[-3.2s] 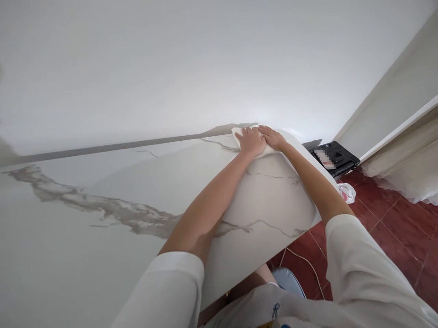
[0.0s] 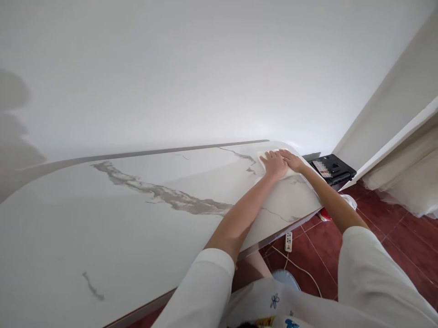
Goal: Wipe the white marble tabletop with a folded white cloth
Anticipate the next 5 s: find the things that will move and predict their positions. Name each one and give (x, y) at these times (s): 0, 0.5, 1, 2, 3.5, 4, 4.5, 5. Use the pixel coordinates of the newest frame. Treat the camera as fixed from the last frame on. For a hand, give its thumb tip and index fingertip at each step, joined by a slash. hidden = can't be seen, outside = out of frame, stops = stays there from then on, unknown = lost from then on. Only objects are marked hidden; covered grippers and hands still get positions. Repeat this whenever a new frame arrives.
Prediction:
folded white cloth: (276, 164) (264, 152) (266, 149) (288, 175) (303, 177) (287, 160) (279, 151) (276, 149)
left hand: (283, 159)/(277, 153) (270, 147)/(267, 144) (273, 144)/(269, 141) (295, 169)/(287, 161) (311, 173)/(302, 163) (295, 155)/(290, 150) (286, 146)/(281, 142) (282, 145)/(279, 140)
right hand: (282, 158)/(275, 152) (271, 147)/(265, 141) (272, 145)/(266, 140) (293, 167)/(285, 160) (308, 170)/(299, 164) (292, 155)/(286, 150) (286, 146)/(280, 141) (283, 144)/(278, 140)

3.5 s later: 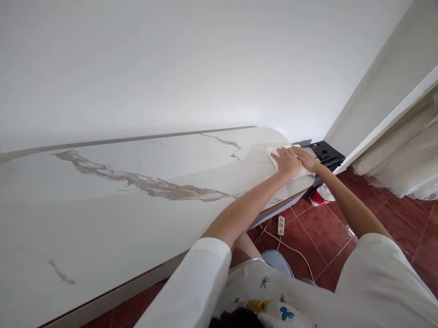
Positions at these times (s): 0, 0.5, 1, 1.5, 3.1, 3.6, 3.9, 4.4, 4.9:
folded white cloth: (289, 162) (274, 146) (266, 138) (264, 135) (150, 204) (119, 226) (74, 250) outside outside
left hand: (297, 158)/(289, 148) (281, 141)/(277, 136) (272, 132)/(269, 127) (269, 130)/(266, 125) (135, 204)/(144, 183) (104, 224)/(115, 197) (50, 253)/(74, 216) outside outside
right hand: (294, 155)/(286, 150) (280, 141)/(273, 136) (274, 132)/(267, 127) (271, 130)/(266, 125) unknown

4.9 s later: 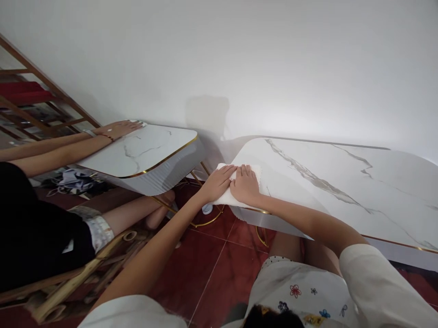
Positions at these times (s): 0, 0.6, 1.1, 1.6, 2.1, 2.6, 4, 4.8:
folded white cloth: (234, 185) (246, 170) (253, 154) (256, 146) (262, 144) (262, 150) (251, 189) (266, 153)
left hand: (229, 179)/(237, 169) (244, 164)/(250, 156) (250, 149)/(256, 144) (253, 141)/(258, 138) (259, 140)/(265, 136) (261, 146)/(267, 142) (250, 182)/(255, 171) (265, 149)/(270, 144)
right hand: (233, 179)/(238, 167) (247, 164)/(251, 155) (253, 149)/(255, 144) (256, 141)/(258, 137) (263, 139)/(264, 135) (264, 146)/(266, 141) (252, 185)/(256, 171) (270, 149)/(271, 145)

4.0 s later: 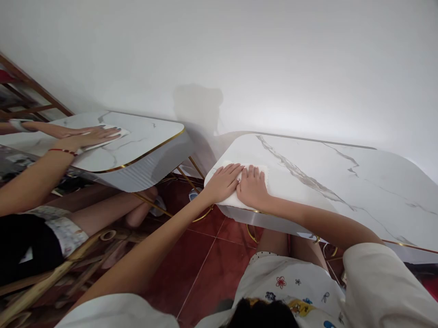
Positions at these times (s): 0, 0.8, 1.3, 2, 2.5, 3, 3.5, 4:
folded white cloth: (239, 186) (256, 150) (261, 141) (266, 142) (265, 150) (255, 169) (245, 184) (259, 185)
left hand: (238, 180)/(244, 168) (255, 146)/(261, 141) (258, 135)/(263, 132) (264, 137)/(269, 134) (262, 144)/(267, 140) (253, 163)/(258, 155) (245, 176)/(250, 166) (259, 176)/(264, 165)
right hand: (239, 182)/(244, 168) (260, 146)/(261, 141) (263, 136)/(263, 132) (270, 137)/(270, 133) (267, 145)/(268, 140) (256, 163)/(260, 155) (249, 177)/(253, 166) (263, 177)/(264, 166)

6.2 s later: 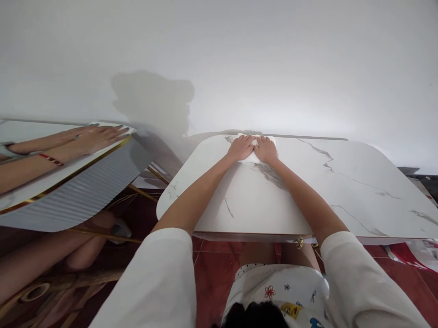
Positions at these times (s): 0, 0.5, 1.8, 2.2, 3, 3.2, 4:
folded white cloth: (254, 149) (249, 167) (255, 184) (257, 159) (256, 143) (255, 144) (263, 147)
left hand: (251, 145)/(256, 138) (247, 162)/(253, 153) (252, 180)/(256, 167) (255, 155)/(258, 148) (254, 140)/(256, 134) (254, 139)/(257, 134) (261, 144)/(264, 137)
right hand: (257, 145)/(257, 138) (252, 162)/(253, 152) (258, 180)/(256, 167) (260, 155)/(258, 147) (259, 139)/(256, 133) (260, 139)/(257, 133) (267, 144)/(265, 136)

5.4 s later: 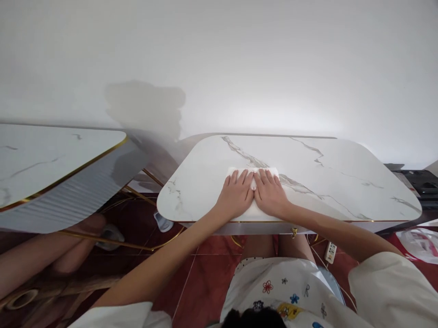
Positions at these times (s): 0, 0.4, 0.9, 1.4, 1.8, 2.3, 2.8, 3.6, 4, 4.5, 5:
folded white cloth: (254, 193) (268, 201) (270, 179) (267, 157) (265, 146) (264, 142) (274, 141) (276, 154) (274, 172) (279, 194) (288, 187)
left hand: (251, 188)/(255, 173) (265, 196)/(265, 180) (267, 175)/(269, 164) (264, 153)/(267, 148) (263, 143)/(265, 138) (263, 138)/(265, 134) (274, 138)/(276, 134) (275, 152)/(277, 145) (273, 169)/(275, 160) (278, 191)/(278, 176) (287, 183)/(286, 171)
right hand: (256, 188)/(254, 173) (270, 196)/(265, 180) (273, 175)/(268, 164) (270, 153)/(265, 147) (267, 143)/(263, 137) (268, 138)/(264, 133) (278, 138)/(275, 133) (279, 152)/(276, 144) (278, 169)/(275, 158) (283, 190)/(277, 175) (290, 183)/(286, 170)

